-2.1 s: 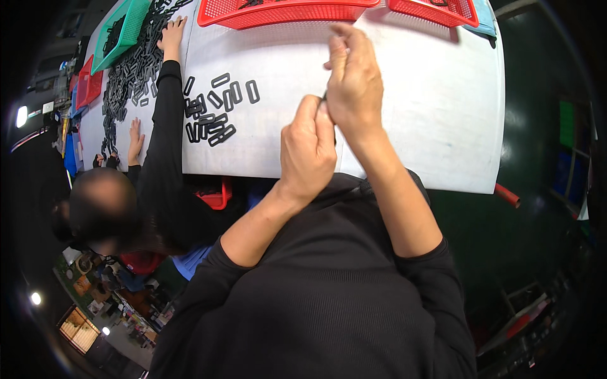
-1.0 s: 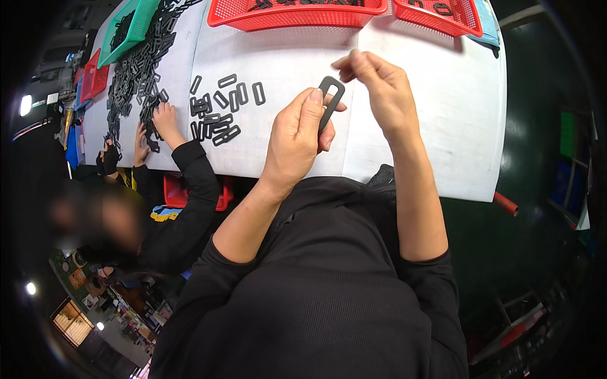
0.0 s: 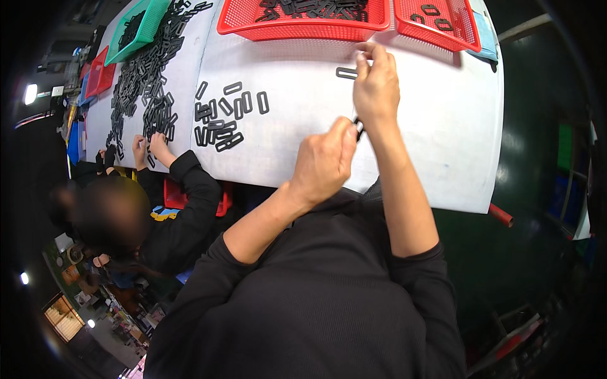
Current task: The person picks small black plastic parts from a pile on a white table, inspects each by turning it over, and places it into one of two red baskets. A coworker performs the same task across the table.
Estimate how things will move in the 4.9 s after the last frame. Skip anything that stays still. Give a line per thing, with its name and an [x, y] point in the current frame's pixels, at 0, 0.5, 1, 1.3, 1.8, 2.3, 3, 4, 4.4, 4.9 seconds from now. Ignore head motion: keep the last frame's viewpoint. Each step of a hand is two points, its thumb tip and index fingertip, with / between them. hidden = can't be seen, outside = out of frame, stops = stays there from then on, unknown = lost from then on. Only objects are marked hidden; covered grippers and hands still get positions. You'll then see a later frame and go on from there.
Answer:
black slotted plastic buckle: [357, 127] [343, 116] hidden hidden hidden hidden hidden hidden hidden hidden
black slotted plastic buckle: [263, 102] [263, 102] [263, 102] [289, 94] [333, 113] [335, 128] [331, 136] [341, 123] [343, 126] [347, 130]
left hand: [357, 135]/[353, 147] [333, 98]/[349, 122] [267, 104]/[257, 106] [294, 95]/[287, 96] [317, 100]/[336, 122] [316, 118]/[336, 131] [341, 117]/[338, 130] [341, 117]/[347, 129] [340, 120]/[345, 135] [330, 104]/[337, 123]
right hand: [362, 55]/[363, 51] [351, 87]/[343, 95] [347, 17]/[346, 16] [341, 74]/[336, 73] [353, 100]/[349, 94] [354, 126]/[344, 97] [347, 78]/[342, 77] [400, 59]/[372, 31] [404, 54]/[376, 17] [389, 39]/[370, 2]

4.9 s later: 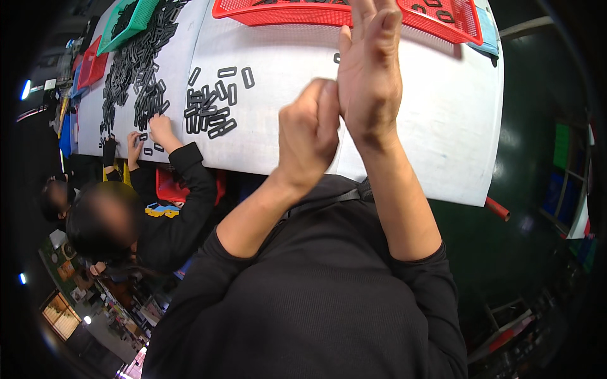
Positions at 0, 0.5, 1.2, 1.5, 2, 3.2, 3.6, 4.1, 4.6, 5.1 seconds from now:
black slotted plastic buckle: [350, 112] [354, 116] [349, 106] [338, 104] [331, 96] [324, 92] [333, 108] [316, 89] hidden hidden
black slotted plastic buckle: [248, 78] [248, 78] [248, 78] [248, 78] [248, 78] [248, 78] [248, 78] [248, 78] [249, 75] [328, 97]
left hand: [332, 86]/[338, 106] [342, 92]/[348, 111] [335, 89]/[349, 117] [324, 83]/[345, 113] [311, 90]/[327, 112] [324, 103]/[326, 118] [331, 110]/[332, 125] [297, 81]/[313, 98] [255, 80]/[245, 80] [330, 102]/[323, 102]
right hand: [403, 16]/outside [419, 14]/outside [403, 59]/[384, 37] [349, 91]/[347, 84] [376, 66]/[344, 78] [334, 51]/[334, 47] [343, 45]/[342, 44] [316, 62]/[319, 70] [352, 17]/[349, 18] [347, 78]/[347, 67]

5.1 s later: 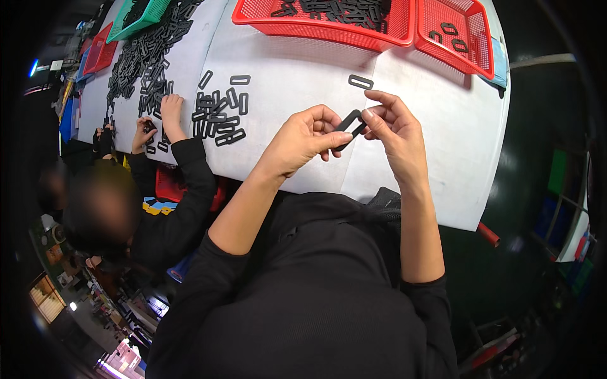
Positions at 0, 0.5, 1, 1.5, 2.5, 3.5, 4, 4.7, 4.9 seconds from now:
black slotted plastic buckle: [348, 130] [367, 159] [369, 159] [365, 153] [369, 160] [423, 150] [286, 117] [222, 149] [236, 128]
left hand: [348, 132]/[339, 130] [349, 147]/[351, 146] [344, 144]/[351, 150] [333, 127]/[346, 149] [363, 148]/[366, 153] [412, 127]/[418, 133] [259, 33]/[307, 26] [146, 38]/[181, 7] [146, 47]/[190, 13]
right hand: [366, 111]/[366, 98] [390, 131]/[381, 121] [376, 156]/[372, 146] [403, 140]/[370, 143] [395, 103]/[380, 101] [418, 144]/[413, 133] [296, 145]/[305, 109] [228, 154]/[230, 144] [237, 133]/[236, 128]

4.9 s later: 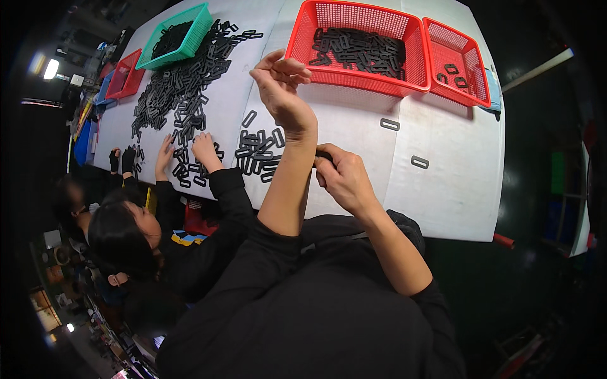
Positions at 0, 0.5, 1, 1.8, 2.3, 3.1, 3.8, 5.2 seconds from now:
black slotted plastic buckle: [323, 156] [325, 161] [306, 146] [316, 147] [346, 128] hidden hidden hidden
black slotted plastic buckle: [289, 121] [289, 121] [289, 121] [289, 121] [289, 121] [294, 124] [358, 163] [366, 167]
left hand: [250, 72]/[284, 52] [245, 72]/[281, 59] [244, 96]/[261, 84] [260, 94]/[271, 83] [270, 107]/[282, 104] [296, 131]/[291, 124] [350, 146]/[358, 156] [351, 149]/[358, 166]
right hand: [317, 163]/[310, 160] [330, 162]/[319, 160] [310, 164]/[312, 143] [318, 162]/[319, 144] [355, 126]/[348, 137] [378, 144]/[373, 141] [383, 152]/[374, 146] [401, 160]/[372, 172]

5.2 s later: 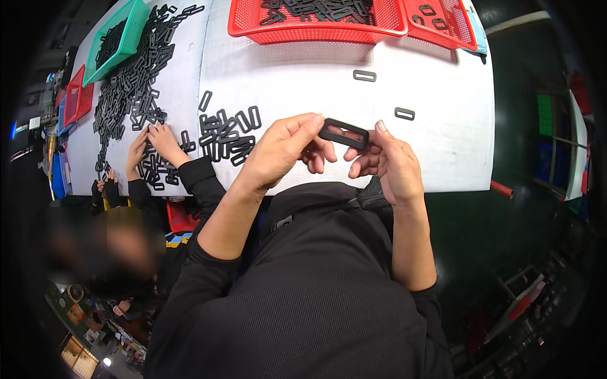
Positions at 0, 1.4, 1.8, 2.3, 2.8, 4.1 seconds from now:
black slotted plastic buckle: [343, 134] [293, 110] [304, 90] [304, 77] [321, 77] [329, 89]
left hand: [320, 118]/[334, 135] [215, 57]/[241, 35] [224, 54]/[250, 27] [239, 29]/[254, 15] [262, 26]/[272, 25] [277, 38]/[296, 31]
right hand: [386, 122]/[351, 138] [322, 136]/[305, 103] [308, 113]/[309, 100] [310, 98]/[316, 92] [322, 93]/[329, 89] [343, 105]/[344, 103]

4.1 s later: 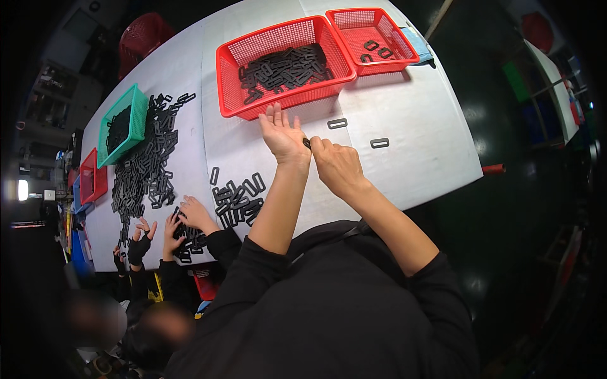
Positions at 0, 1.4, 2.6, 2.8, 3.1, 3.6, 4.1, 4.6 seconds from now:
black slotted plastic buckle: [307, 143] [279, 212] hidden hidden hidden hidden hidden hidden
black slotted plastic buckle: hidden [337, 116] [337, 116] [337, 119] [333, 129] [334, 133] [350, 132] [325, 212]
left hand: [259, 114]/[272, 105] [238, 82]/[243, 72] [286, 165]/[293, 161] [290, 176]/[296, 173] [311, 165]/[315, 163] [331, 128]/[332, 129] [345, 126]/[345, 126] [275, 82]/[279, 73]
right hand: [321, 152]/[321, 150] [280, 225]/[283, 216] [331, 93]/[332, 99] [344, 121]/[349, 118] [335, 130]/[339, 127] [352, 123]/[349, 131] [356, 127]/[351, 131] [326, 211]/[319, 209]

